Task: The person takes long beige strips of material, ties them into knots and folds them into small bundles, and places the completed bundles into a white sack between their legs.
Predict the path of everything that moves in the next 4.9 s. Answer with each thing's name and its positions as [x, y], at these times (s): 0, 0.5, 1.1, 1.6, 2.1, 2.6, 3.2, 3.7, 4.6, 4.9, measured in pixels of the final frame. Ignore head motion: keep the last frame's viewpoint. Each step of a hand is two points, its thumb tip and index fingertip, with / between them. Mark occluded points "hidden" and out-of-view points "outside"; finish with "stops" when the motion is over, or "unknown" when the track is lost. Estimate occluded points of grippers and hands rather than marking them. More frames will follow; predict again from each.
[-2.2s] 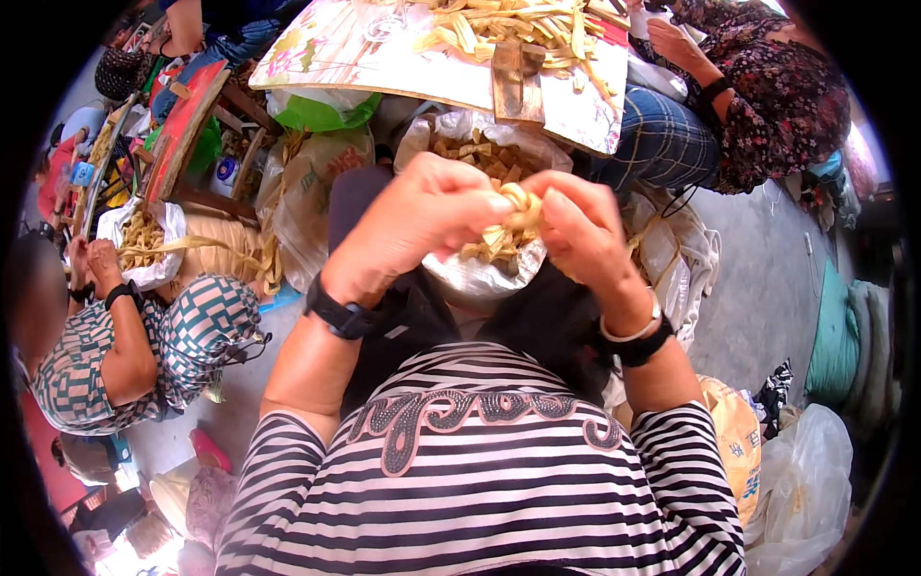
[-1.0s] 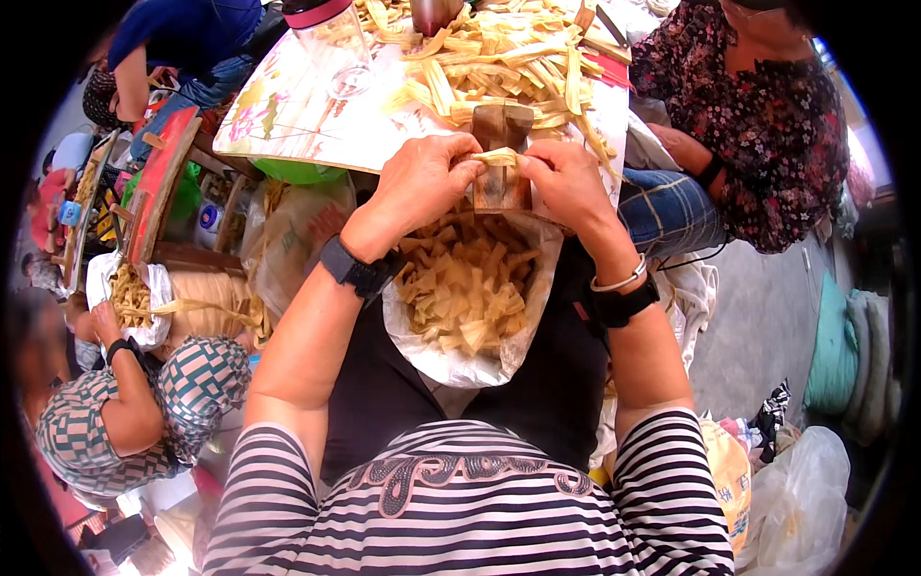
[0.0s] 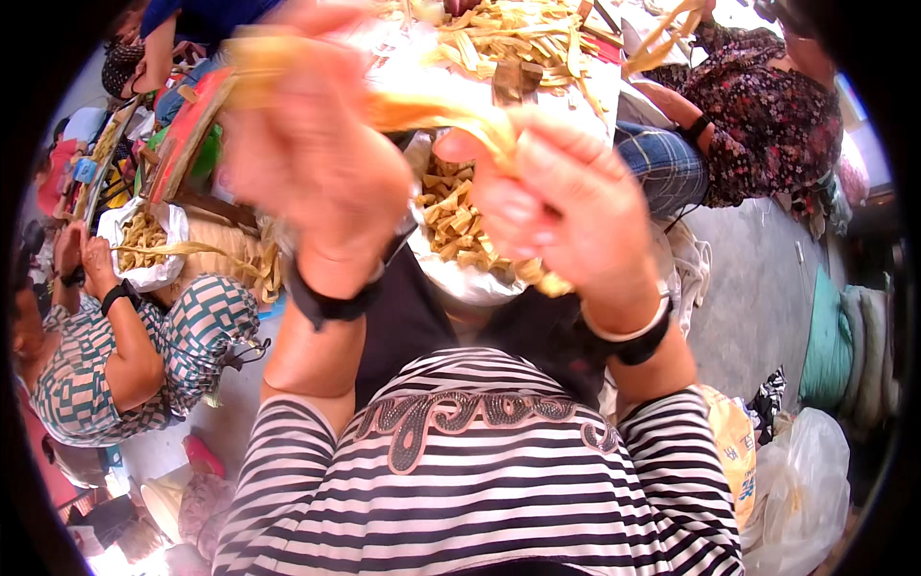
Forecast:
long beige strip: [432, 112] [494, 189] [499, 248] [509, 210] [503, 231] [514, 228] [542, 121] [476, 164] [491, 232] [493, 223]
left hand: [307, 42]/[367, 32] [465, 208]/[472, 197] [480, 220]/[478, 214] [499, 224]/[499, 202] [474, 208]/[449, 250] [497, 229]/[490, 228] [493, 143]/[480, 132] [385, 75]/[412, 93] [472, 221]/[475, 222] [470, 203]/[472, 203]
right hand: [513, 161]/[465, 163] [506, 191]/[494, 218] [523, 237]/[500, 240] [537, 203]/[515, 196] [548, 226]/[542, 240] [540, 217]/[543, 227] [548, 120]/[544, 132] [508, 174]/[503, 206] [506, 222]/[500, 239] [519, 228]/[500, 228]

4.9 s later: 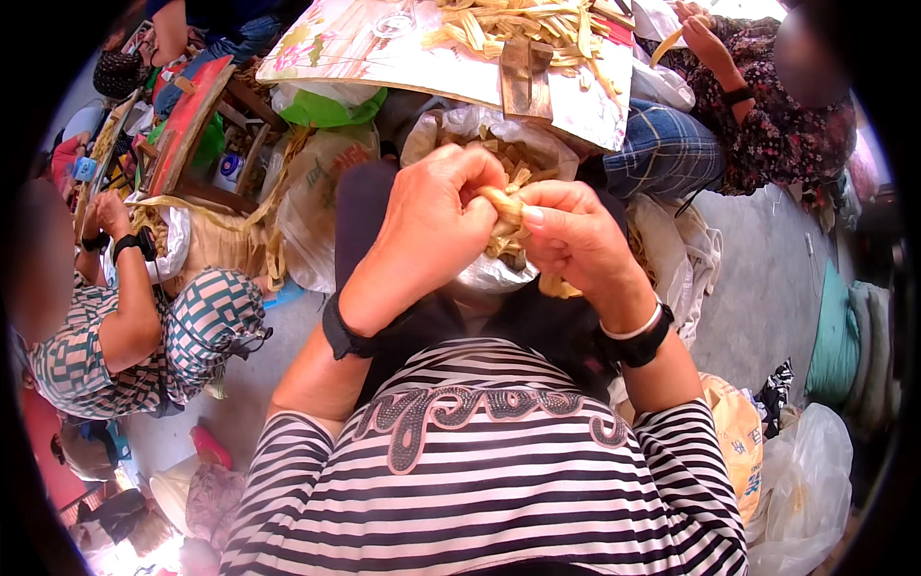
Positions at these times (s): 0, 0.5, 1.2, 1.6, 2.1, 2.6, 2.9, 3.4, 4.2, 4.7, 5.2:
long beige strip: [504, 206] [520, 193] [514, 197] [529, 98] [583, 95] [619, 132] [562, 181] [596, 183] [603, 147] [477, 148] [497, 158]
left hand: [480, 185]/[482, 185] [503, 176]/[473, 210] [500, 209]/[492, 193] [503, 102]/[498, 99] [487, 152]/[484, 114] [501, 180]/[505, 149] [513, 195]/[499, 172] [505, 220]/[503, 204] [437, 75]/[502, 90] [441, 74]/[469, 98] [519, 165]/[533, 135]
right hand: [532, 211]/[512, 211] [542, 171]/[521, 179] [530, 198]/[529, 203] [559, 102]/[553, 118] [586, 94]/[578, 101] [621, 136]/[605, 128] [546, 200]/[573, 189] [577, 195]/[583, 204] [597, 18]/[554, 26] [497, 169]/[497, 199] [507, 186]/[505, 165]

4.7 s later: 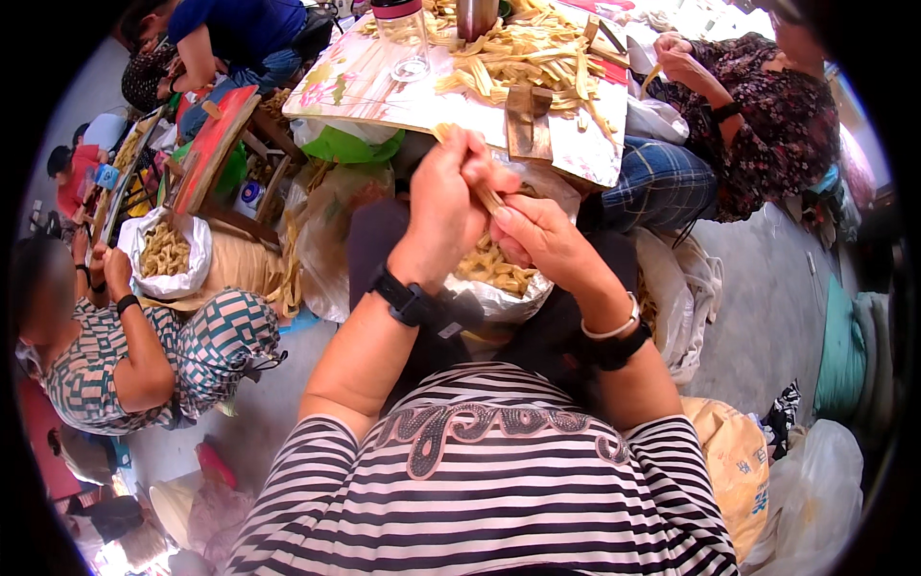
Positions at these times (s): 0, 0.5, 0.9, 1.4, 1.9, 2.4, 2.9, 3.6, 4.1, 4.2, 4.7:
long beige strip: [484, 190] [500, 200] [516, 239] [517, 252] [522, 220] [519, 252] [534, 165] [509, 173] [520, 196] [503, 163] [448, 187]
left hand: [451, 123]/[475, 145] [519, 205]/[532, 178] [497, 231]/[503, 225] [500, 231]/[500, 229] [516, 239]/[497, 244] [494, 243]/[482, 234] [515, 170]/[511, 168] [514, 175]/[527, 181] [406, 67]/[443, 105] [274, 39]/[297, 76] [330, 86]/[391, 109]
right hand: [501, 209]/[502, 236] [509, 225]/[508, 206] [527, 224]/[526, 243] [540, 256]/[517, 254] [542, 232]/[524, 228] [548, 247]/[548, 259] [558, 166]/[553, 179] [519, 172]/[507, 196] [549, 221]/[570, 234] [595, 224]/[598, 246] [476, 187]/[461, 213]

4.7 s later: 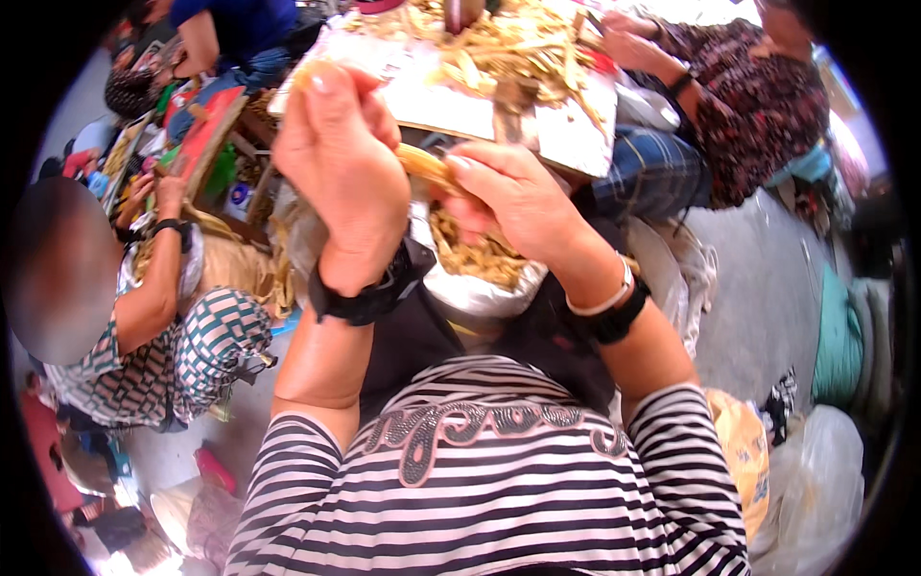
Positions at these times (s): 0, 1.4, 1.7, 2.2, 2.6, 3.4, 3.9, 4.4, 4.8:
long beige strip: [423, 164] [509, 213] [499, 208] [503, 232] [519, 194] [492, 158] [469, 157] [488, 194] [493, 230]
left hand: [309, 71]/[366, 92] [482, 207]/[478, 198] [501, 219]/[484, 218] [483, 227]/[472, 219] [499, 192]/[494, 193] [505, 162]/[507, 159] [370, 90]/[411, 89] [473, 210]/[480, 193] [473, 235]/[476, 230]
right hand: [453, 166]/[439, 193] [540, 212]/[514, 210] [525, 200]/[504, 200] [522, 230]/[521, 239] [540, 191]/[545, 201] [505, 154]/[500, 180] [522, 179]/[495, 189] [498, 189]/[494, 213] [502, 215]/[495, 225]

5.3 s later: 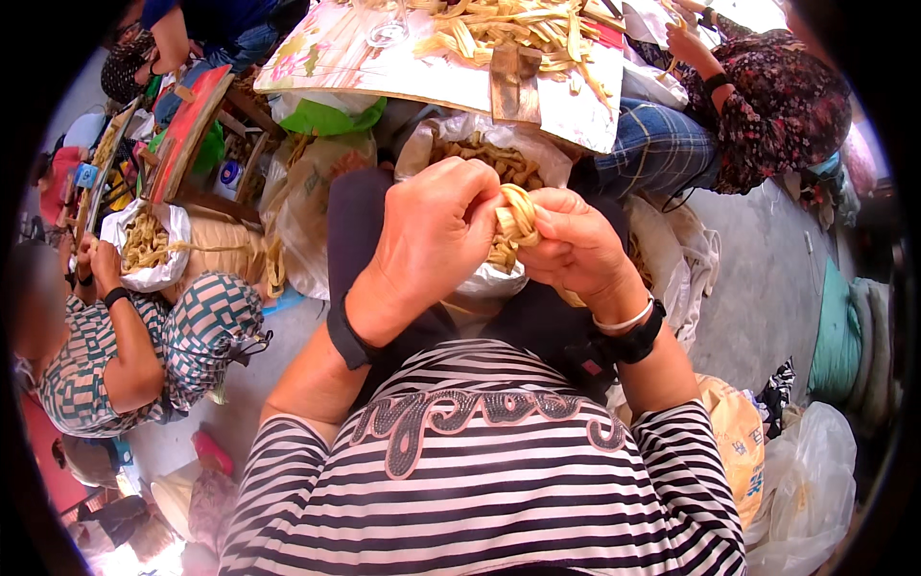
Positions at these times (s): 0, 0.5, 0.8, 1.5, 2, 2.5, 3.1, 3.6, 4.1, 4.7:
long beige strip: [514, 216] [515, 195] [515, 211] [513, 95] [490, 146] [466, 172] [484, 207] [495, 231] [499, 205] [496, 211]
left hand: [492, 206]/[488, 194] [478, 185]/[457, 225] [480, 205]/[463, 193] [496, 97]/[488, 95] [504, 150]/[507, 152] [389, 114]/[428, 110] [462, 202]/[468, 192] [467, 211]/[467, 207] [495, 218]/[470, 230] [500, 224]/[489, 195]
right hand: [545, 216]/[513, 225] [562, 197]/[549, 211] [545, 208]/[542, 215] [536, 93]/[536, 104] [505, 144]/[496, 167] [507, 191]/[482, 204] [499, 189]/[512, 216] [523, 227]/[502, 227] [527, 205]/[504, 206] [518, 204]/[509, 215]

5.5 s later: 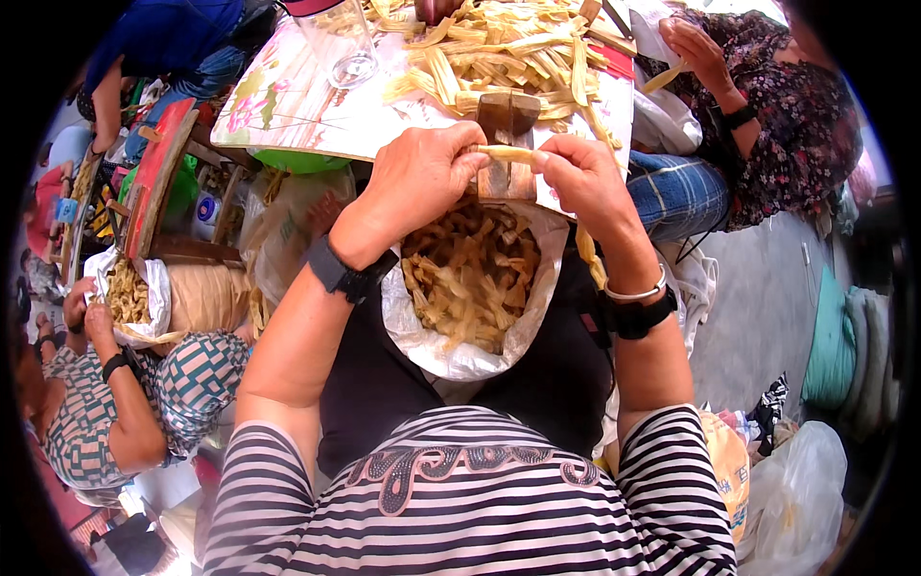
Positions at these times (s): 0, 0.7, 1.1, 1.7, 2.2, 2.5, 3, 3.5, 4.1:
long beige strip: [508, 154] [447, 248] [437, 344] [480, 356] [497, 382] [510, 351] [510, 368] [506, 346] [501, 156]
left hand: [482, 159]/[476, 153] [415, 199]/[455, 220] [359, 305]/[372, 257] [455, 351]/[461, 344] [471, 352]/[471, 351] [492, 354]/[484, 346] [449, 364]/[422, 395] [489, 361]/[477, 344] [483, 161]/[477, 151]
right hand: [538, 162]/[536, 171] [465, 271]/[458, 298] [496, 346]/[464, 349] [494, 320]/[503, 355] [525, 374]/[499, 378] [539, 348]/[506, 342] [556, 355]/[540, 355] [510, 345]/[511, 345] [529, 154]/[531, 168]

